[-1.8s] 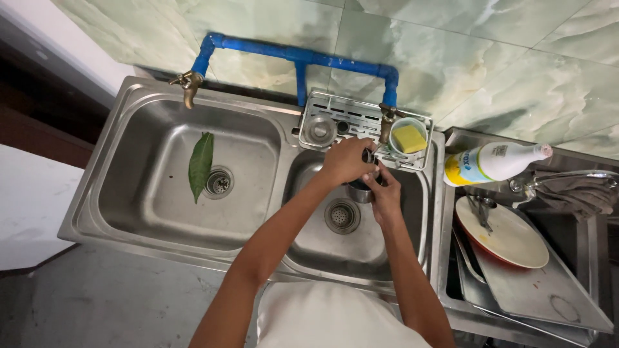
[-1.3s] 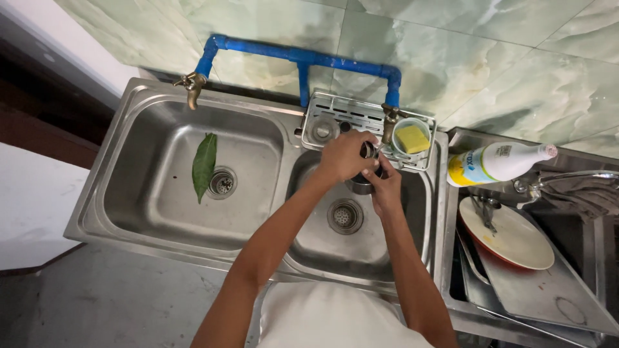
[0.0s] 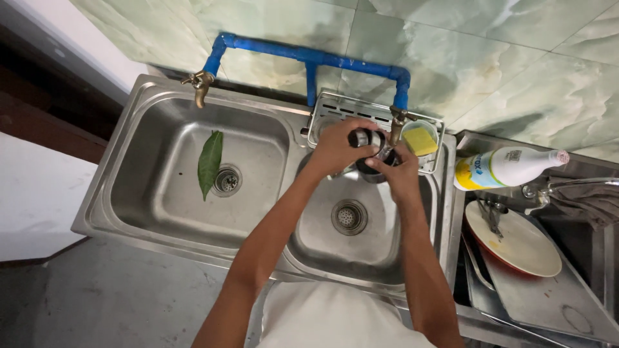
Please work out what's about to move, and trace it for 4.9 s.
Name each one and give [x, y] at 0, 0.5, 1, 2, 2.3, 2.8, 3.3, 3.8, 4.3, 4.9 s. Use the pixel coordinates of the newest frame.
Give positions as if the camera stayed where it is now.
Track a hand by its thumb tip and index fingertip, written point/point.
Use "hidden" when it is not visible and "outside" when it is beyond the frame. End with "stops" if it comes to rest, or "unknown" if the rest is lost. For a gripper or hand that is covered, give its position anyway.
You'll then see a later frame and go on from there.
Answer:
set of stainless steel measuring cups: [370, 155] [380, 169] [373, 177] [364, 166] [360, 173] [357, 165] [360, 160] [365, 166] [381, 146] [377, 153]
left hand: [374, 150]/[372, 129] [365, 159]/[375, 149] [363, 160]/[375, 161] [353, 163]/[363, 162] [352, 165]/[365, 154] [348, 158]/[359, 164] [353, 150]/[370, 154] [358, 157]/[375, 166] [365, 140]/[363, 132] [367, 132]/[369, 129]
right hand: [367, 162]/[380, 138] [378, 185]/[394, 149] [376, 188]/[382, 158] [371, 138]/[368, 139] [362, 142]/[354, 147] [355, 150]/[355, 138] [339, 166]/[365, 130] [371, 136]/[372, 136] [365, 165]/[393, 138] [367, 168]/[382, 145]

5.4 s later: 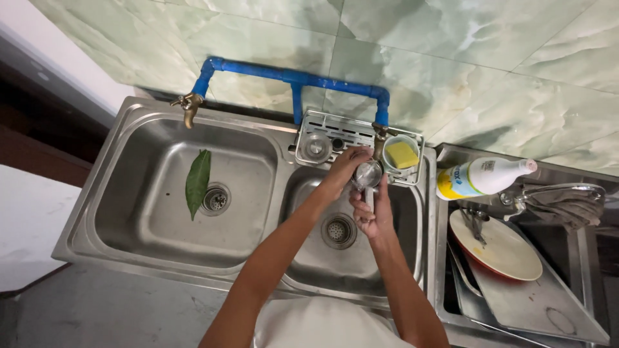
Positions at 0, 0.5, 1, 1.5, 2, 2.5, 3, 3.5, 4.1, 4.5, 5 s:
set of stainless steel measuring cups: [368, 177] [359, 178] [360, 184] [356, 182] [367, 200] [370, 194] [377, 192] [353, 191] [364, 187] [364, 175] [360, 179]
left hand: [368, 154]/[370, 150] [359, 188]/[363, 192] [371, 205]/[368, 201] [362, 201]/[366, 197] [378, 217]/[369, 209] [375, 209]/[372, 181] [377, 214]/[378, 208] [358, 202]/[351, 208] [363, 203]/[360, 210] [364, 187]/[367, 194] [364, 204]/[362, 199]
right hand: [387, 175]/[359, 188] [379, 180]/[355, 198] [382, 190]/[358, 203] [411, 187]/[398, 200] [359, 153]/[356, 168] [349, 184]/[344, 181] [392, 161]/[388, 158] [363, 159]/[357, 163] [391, 168]/[385, 165] [380, 170]/[380, 163] [361, 186]/[365, 158]

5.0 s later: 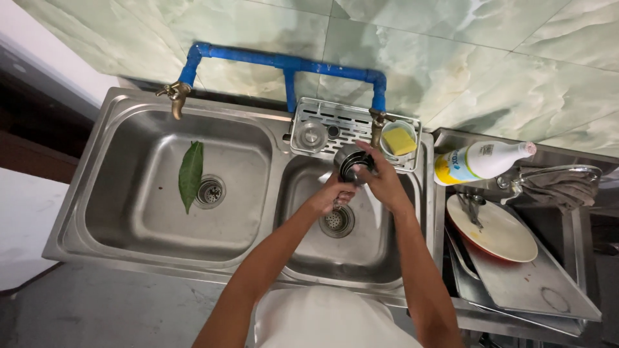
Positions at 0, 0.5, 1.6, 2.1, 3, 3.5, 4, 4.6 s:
set of stainless steel measuring cups: [353, 163] [347, 160] [353, 171] [338, 146] [346, 152] [341, 148] [318, 141] [324, 147]
left hand: [357, 189]/[356, 183] [347, 168]/[350, 175] [354, 169]/[359, 185] [336, 142]/[327, 153] [331, 144]/[341, 154] [329, 142]/[328, 143] [308, 138]/[301, 138] [306, 142]/[314, 149]
right hand: [354, 170]/[357, 143] [363, 166]/[366, 159] [338, 171]/[349, 161] [351, 147]/[358, 133] [389, 135]/[369, 140] [389, 144]/[376, 146] [372, 142]/[347, 144] [356, 156]/[361, 136]

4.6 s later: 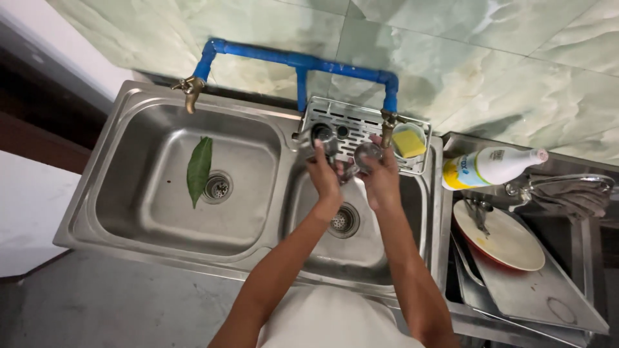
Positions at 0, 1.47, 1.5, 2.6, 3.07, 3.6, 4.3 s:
set of stainless steel measuring cups: [335, 148] [380, 164] [381, 164] [362, 190] [346, 195] [342, 215] [350, 195]
left hand: [316, 143]/[324, 150] [381, 181]/[366, 146] [380, 183]/[369, 146] [355, 219]/[349, 172] [336, 216]/[332, 184] [335, 228]/[332, 212] [342, 206]/[341, 209]
right hand: [366, 158]/[372, 138] [393, 171]/[371, 169] [392, 171]/[368, 165] [386, 180]/[365, 181] [418, 187]/[425, 189] [399, 124]/[421, 111] [405, 116]/[403, 99]

